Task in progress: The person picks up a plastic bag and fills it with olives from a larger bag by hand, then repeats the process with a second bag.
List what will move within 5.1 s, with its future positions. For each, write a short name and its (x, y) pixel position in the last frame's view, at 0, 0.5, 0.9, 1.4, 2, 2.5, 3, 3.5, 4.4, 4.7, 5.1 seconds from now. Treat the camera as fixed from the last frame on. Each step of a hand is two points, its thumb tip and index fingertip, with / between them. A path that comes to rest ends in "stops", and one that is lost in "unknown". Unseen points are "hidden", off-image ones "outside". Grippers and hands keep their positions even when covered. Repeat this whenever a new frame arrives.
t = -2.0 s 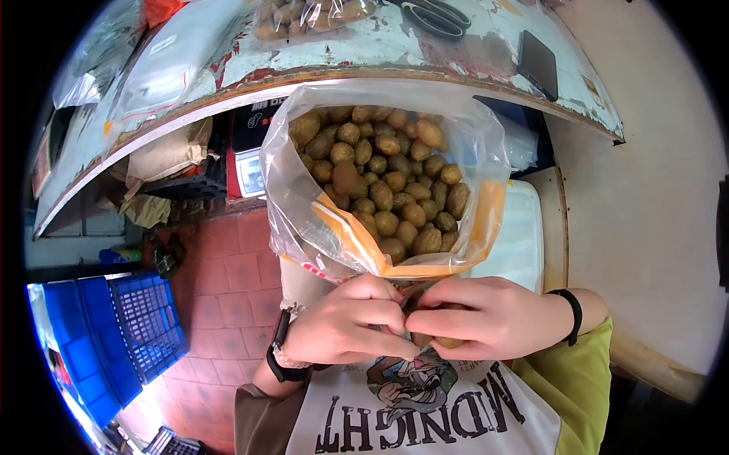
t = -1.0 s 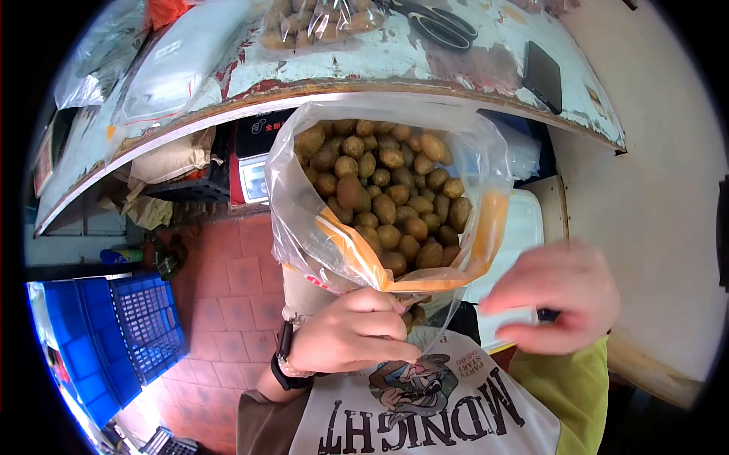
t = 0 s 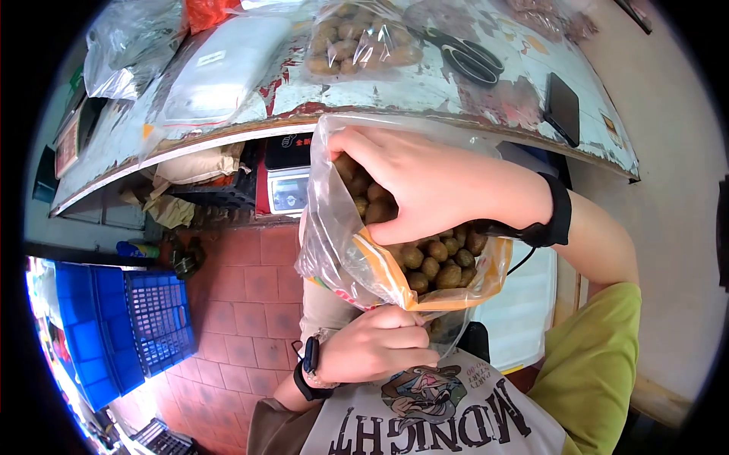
small clear zip bag: (444, 330) (445, 328) (443, 327) (444, 322) (445, 324) (444, 324) (442, 325) (438, 337) (430, 340) stops
handful of olives: hidden hidden hidden (405, 186) (408, 187) (405, 179) (480, 203) (477, 352) hidden hidden hidden
left hand: (413, 361)/(431, 353) (415, 356)/(438, 353) (413, 355)/(434, 348) (410, 353)/(433, 347) (412, 353)/(434, 346) (413, 351)/(433, 346) (409, 357)/(430, 352) (405, 370)/(424, 369) stops
right hand: (371, 221)/(332, 149) (389, 222)/(341, 155) (392, 219)/(347, 167) (412, 206)/(379, 175) (414, 204)/(389, 176) (415, 195)/(387, 173) (461, 233)/(434, 205) (463, 367)/(445, 351) (455, 343)/(450, 334) (445, 354)/(449, 334) (443, 356)/(445, 337)

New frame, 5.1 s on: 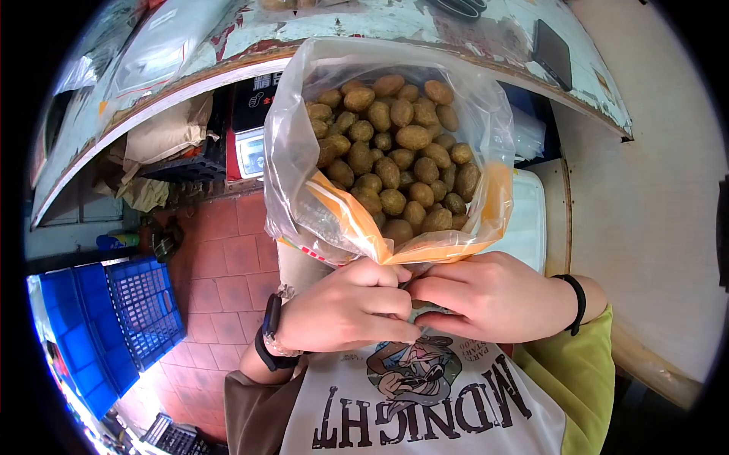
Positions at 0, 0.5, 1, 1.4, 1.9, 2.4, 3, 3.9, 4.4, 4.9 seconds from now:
small clear zip bag: (418, 307) (412, 307) (418, 309) (427, 292) (434, 285) (425, 263) (428, 271) (412, 268) (441, 280) (398, 291)
left hand: (388, 337)/(411, 332) (389, 331)/(412, 329) (389, 331)/(413, 327) (388, 329)/(413, 328) (393, 324)/(417, 315) (393, 292)/(418, 286) (393, 297)/(421, 294) (381, 302)/(401, 287) (424, 331)/(450, 321) (386, 342)/(410, 327)
right hand: (431, 321)/(432, 298) (418, 313)/(408, 300) (433, 314)/(409, 297) (496, 316)/(468, 294) (455, 175)/(389, 91) (435, 161)/(380, 106) (424, 174)/(375, 133) (416, 157)/(372, 125) (402, 151)/(372, 120) (401, 160)/(381, 130)

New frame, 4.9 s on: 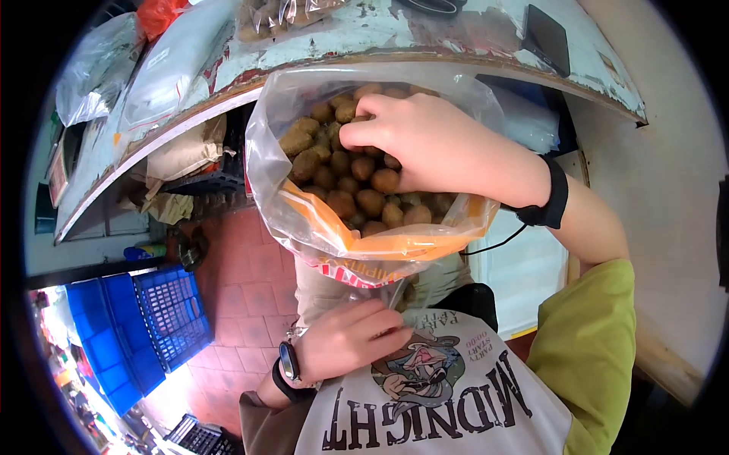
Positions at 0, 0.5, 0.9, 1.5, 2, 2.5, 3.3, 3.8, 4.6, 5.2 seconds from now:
small clear zip bag: (393, 296) (405, 291) (409, 297) (406, 318) (406, 311) (404, 313) (397, 302) (378, 300) (383, 302) (396, 316)
handful of olives: (378, 146) (399, 129) (492, 245) (429, 304) (419, 299) hidden hidden hidden hidden hidden
left hand: (381, 345)/(403, 331) (374, 325)/(396, 323) (384, 339)/(399, 345) (378, 342)/(395, 350) (379, 338)/(397, 347) (380, 340)/(396, 347) (374, 345)/(382, 344) (348, 323)/(347, 311) (340, 299)/(337, 285) (343, 323)/(346, 320)
right hand: (388, 168)/(362, 141) (395, 158)/(392, 125) (484, 328)/(470, 251) (408, 328)/(408, 306) (402, 322)/(390, 302) (403, 326)/(387, 304) (448, 288)/(426, 275) (434, 292)/(445, 298) (440, 285)/(439, 286) (451, 318)/(455, 325)

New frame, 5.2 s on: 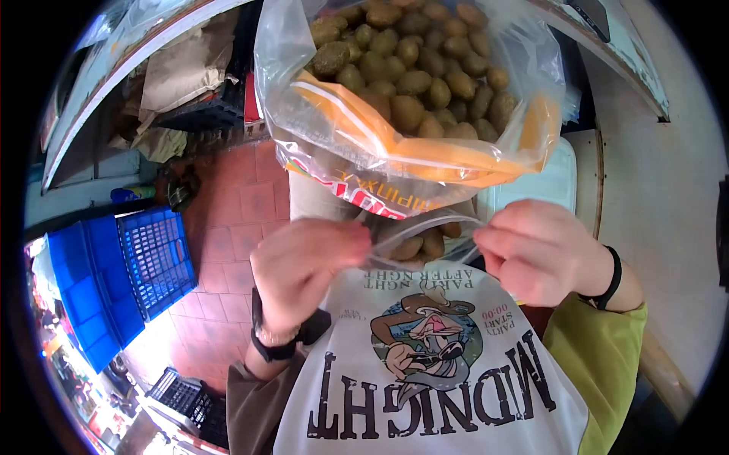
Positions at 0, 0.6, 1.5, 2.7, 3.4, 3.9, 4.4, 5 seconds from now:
small clear zip bag: (421, 241) (410, 225) (410, 235) (409, 237) (404, 239) (418, 244) (401, 240) (401, 243)
left hand: (350, 249)/(355, 244) (363, 202)/(360, 196) (379, 243)/(373, 217) (379, 248)/(381, 209) (368, 234)/(371, 218) (360, 243)/(373, 232) (352, 223)/(348, 214) (358, 241)/(357, 236)
right hand: (487, 252)/(498, 257) (477, 198)/(486, 180) (480, 209)/(479, 192) (471, 197)/(474, 182) (464, 235)/(465, 213) (489, 224)/(494, 224) (467, 208)/(470, 201) (459, 223)/(461, 215)

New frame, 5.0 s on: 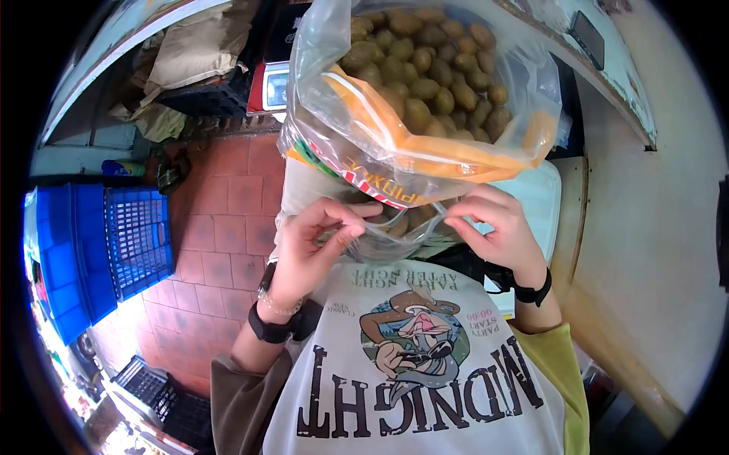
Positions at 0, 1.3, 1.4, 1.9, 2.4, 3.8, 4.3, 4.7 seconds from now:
single olive: hidden (465, 257) (441, 245) (416, 231) hidden hidden hidden hidden
left hand: (355, 224)/(355, 220) (373, 244)/(373, 233) (376, 247)/(374, 239) (373, 245)/(370, 236) (364, 230)/(361, 219) (371, 215)/(376, 205) (375, 215)/(382, 202) (375, 214)/(380, 197)
right hand: (452, 219)/(455, 211) (480, 272)/(466, 243) (456, 254)/(437, 230) (449, 239)/(441, 221) (467, 229)/(471, 225) (426, 218)/(429, 204) (418, 217)/(418, 205) (416, 214)/(415, 203)

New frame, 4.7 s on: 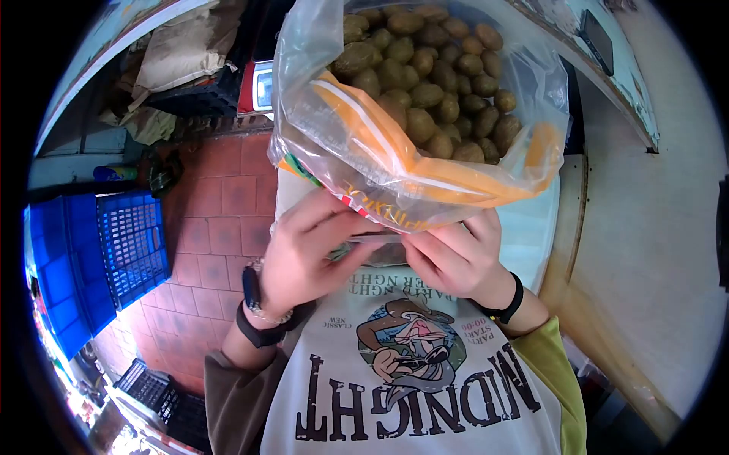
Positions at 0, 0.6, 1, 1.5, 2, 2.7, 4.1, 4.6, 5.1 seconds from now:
small clear zip bag: (385, 248) (388, 247) (388, 250) (408, 245) (415, 246) (410, 249) (397, 268) (191, 211) outside
left hand: (373, 236)/(378, 221) (370, 257)/(379, 244) (353, 257)/(362, 248) (344, 237)/(360, 222) (375, 248)/(381, 223) (362, 246)/(369, 216) (387, 271)/(390, 215) (195, 305)/(200, 175) unknown
right hand: (416, 233)/(415, 224) (401, 245)/(400, 242) (409, 243)/(404, 238) (454, 234)/(452, 230) (453, 237)/(459, 231) (457, 232)/(456, 234) (455, 232)/(458, 200) (461, 208)/(463, 194) (564, 253)/(552, 235)

